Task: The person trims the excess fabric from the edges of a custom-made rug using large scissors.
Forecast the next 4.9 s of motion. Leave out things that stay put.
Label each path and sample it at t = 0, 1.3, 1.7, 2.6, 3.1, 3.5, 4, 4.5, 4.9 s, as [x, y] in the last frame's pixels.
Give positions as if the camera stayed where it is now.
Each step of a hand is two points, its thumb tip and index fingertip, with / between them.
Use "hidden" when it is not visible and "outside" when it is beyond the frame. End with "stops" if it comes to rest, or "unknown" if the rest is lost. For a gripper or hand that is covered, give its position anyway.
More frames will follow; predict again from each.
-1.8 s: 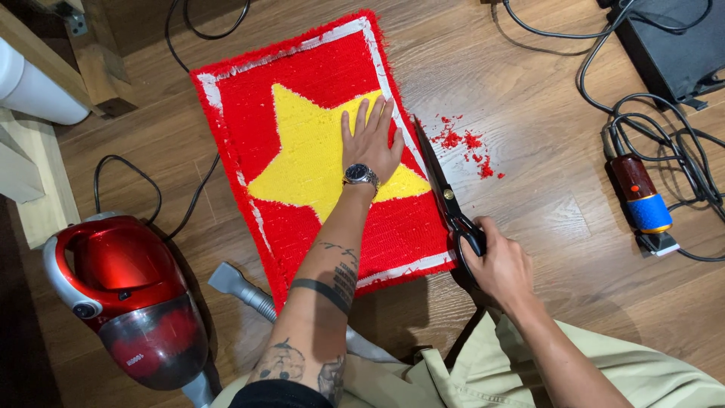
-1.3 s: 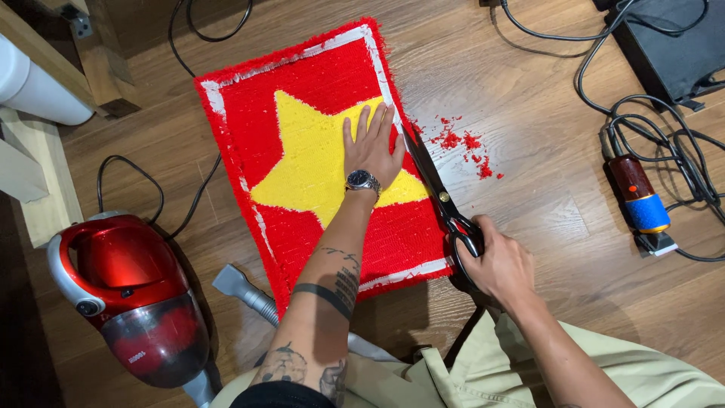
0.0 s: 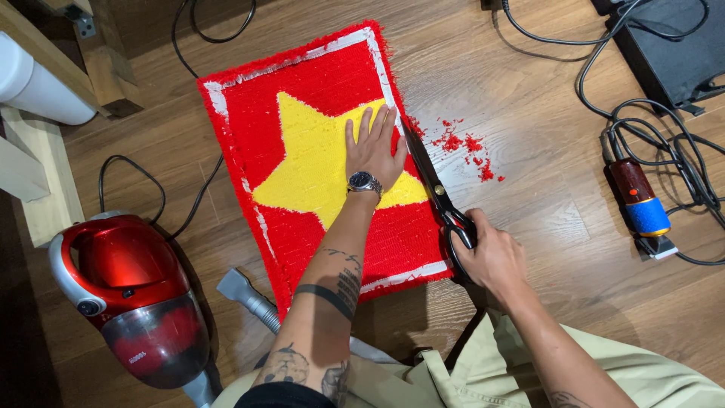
large black scissors: [439, 192] [432, 181] [427, 177] [426, 179] [423, 176] [423, 176] [423, 171] [426, 175] [459, 186]
right hand: [455, 234]/[470, 216] [443, 221]/[462, 210] [437, 218]/[455, 207] [434, 221]/[458, 211] [431, 216]/[456, 210] [430, 216]/[455, 209] [430, 208]/[450, 205] [435, 217]/[458, 208] [462, 230]/[484, 220]

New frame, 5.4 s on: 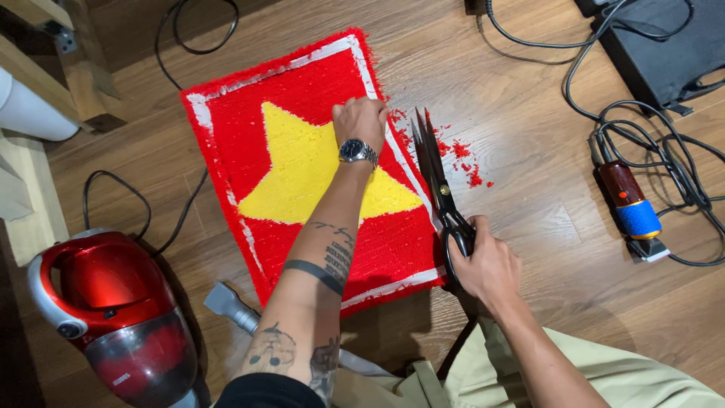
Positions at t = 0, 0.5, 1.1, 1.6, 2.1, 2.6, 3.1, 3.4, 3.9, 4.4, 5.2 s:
large black scissors: [444, 190] [443, 191] [427, 188] [419, 180] [418, 176] [422, 180] [446, 192] [453, 193] [451, 198] [445, 201] [439, 198]
left hand: [387, 110]/[383, 112] [376, 97]/[377, 93] [386, 97]/[383, 99] [388, 98]/[387, 98] [388, 96]/[388, 96] [376, 86]/[378, 88] [385, 137]/[383, 136] [380, 134]/[379, 139] [378, 124]/[375, 127] [381, 127]/[383, 121] [386, 114]/[380, 120]
right hand: [450, 237]/[472, 226] [451, 238]/[471, 226] [442, 233]/[463, 217] [436, 220]/[459, 208] [434, 216]/[453, 203] [434, 223]/[455, 210] [462, 237]/[483, 219] [471, 237]/[492, 220] [475, 243]/[493, 221] [471, 243]/[490, 222] [464, 237]/[484, 218]

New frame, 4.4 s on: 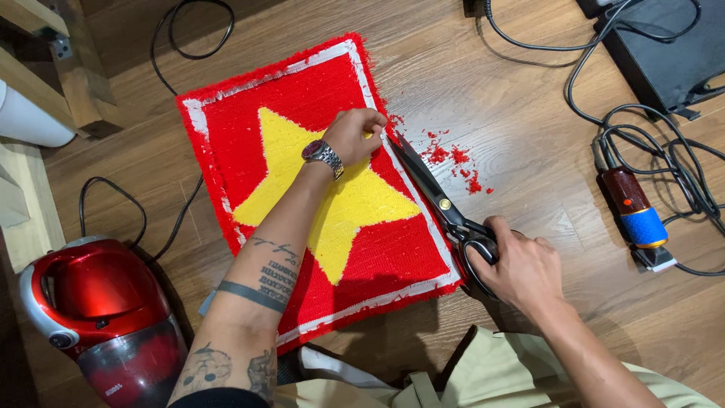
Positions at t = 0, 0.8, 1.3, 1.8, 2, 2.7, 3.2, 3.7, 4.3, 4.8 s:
large black scissors: [444, 205] [437, 202] [452, 194] [461, 191] [462, 189] [419, 183] [414, 176] [412, 174] [425, 169] [415, 172]
left hand: [379, 130]/[381, 124] [384, 117]/[378, 123] [386, 132]/[384, 119] [396, 101]/[392, 106] [398, 85]/[401, 71] [378, 118]/[368, 82] [379, 116]/[365, 82] unknown
right hand: [470, 248]/[490, 227] [463, 242]/[483, 223] [473, 237]/[494, 217] [480, 238]/[500, 219] [477, 238]/[495, 222] [429, 227]/[454, 213] [427, 218]/[450, 208] [425, 215]/[446, 208] [434, 213]/[457, 203] [421, 213]/[450, 205]

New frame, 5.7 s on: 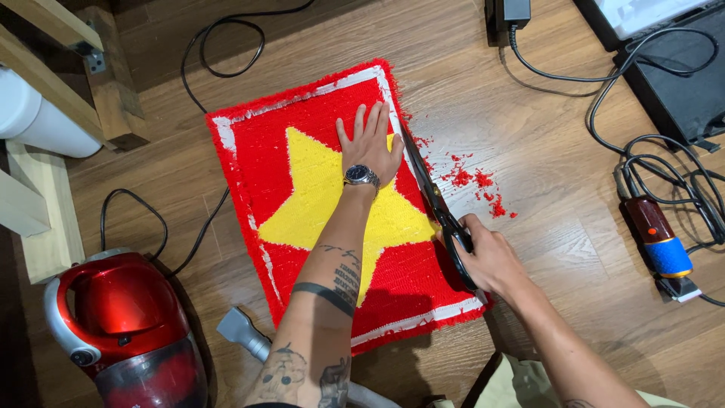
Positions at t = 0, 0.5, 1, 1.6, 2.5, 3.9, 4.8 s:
right hand: [444, 234]/[462, 229] [446, 234]/[462, 224] [444, 235]/[463, 232] [444, 228]/[457, 237] [446, 231]/[460, 244] [433, 223]/[460, 218] [439, 221]/[464, 216]

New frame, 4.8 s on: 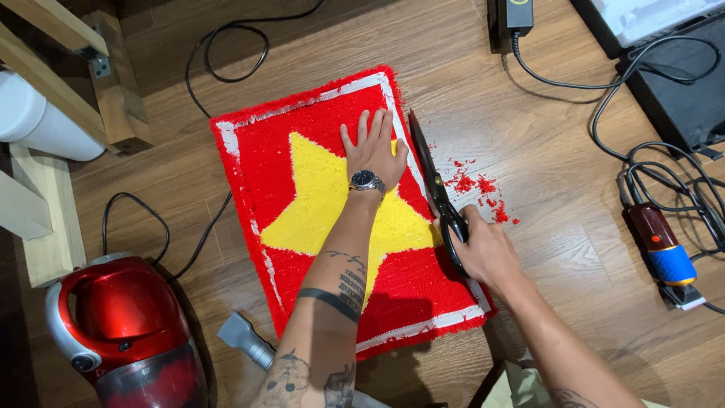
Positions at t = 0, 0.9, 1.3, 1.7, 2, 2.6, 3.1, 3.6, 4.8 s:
large black scissors: [437, 186] [433, 187] [436, 186] [437, 177] [440, 175] [423, 172] [419, 171] [420, 172] [420, 165]
left hand: [401, 141]/[386, 109] [402, 140]/[387, 109] [402, 141]/[388, 108] [399, 138]/[386, 104] [393, 118]/[382, 78] [392, 108]/[383, 74] [392, 102]/[382, 74] stops
right hand: [441, 222]/[465, 216] [435, 222]/[459, 217] [445, 223]/[462, 216] [437, 215]/[464, 213] [440, 209]/[460, 211] [420, 206]/[448, 216] [418, 203]/[444, 207] [421, 203]/[441, 207] [416, 193]/[440, 206]

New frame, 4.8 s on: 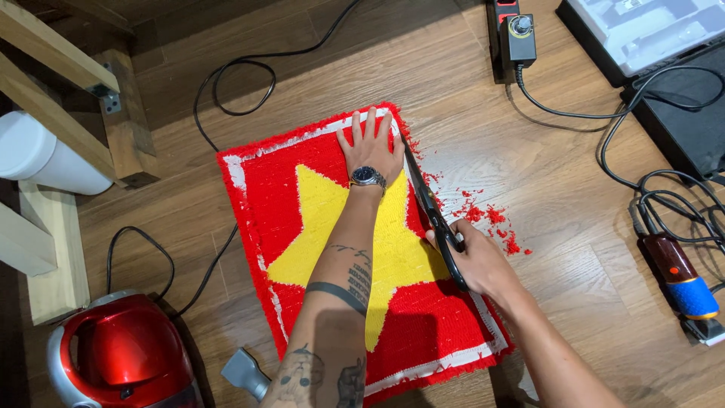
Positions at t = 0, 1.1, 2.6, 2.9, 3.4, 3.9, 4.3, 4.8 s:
large black scissors: [429, 204] [430, 196] [436, 191] [433, 185] [431, 185] [424, 180] [424, 177] [425, 172]
right hand: [427, 234]/[452, 245] [426, 220]/[447, 235] [432, 204]/[442, 232] [431, 200]/[441, 228] [427, 198]/[438, 221] [420, 203]/[445, 214] [422, 201]/[446, 217] [422, 195]/[450, 206]

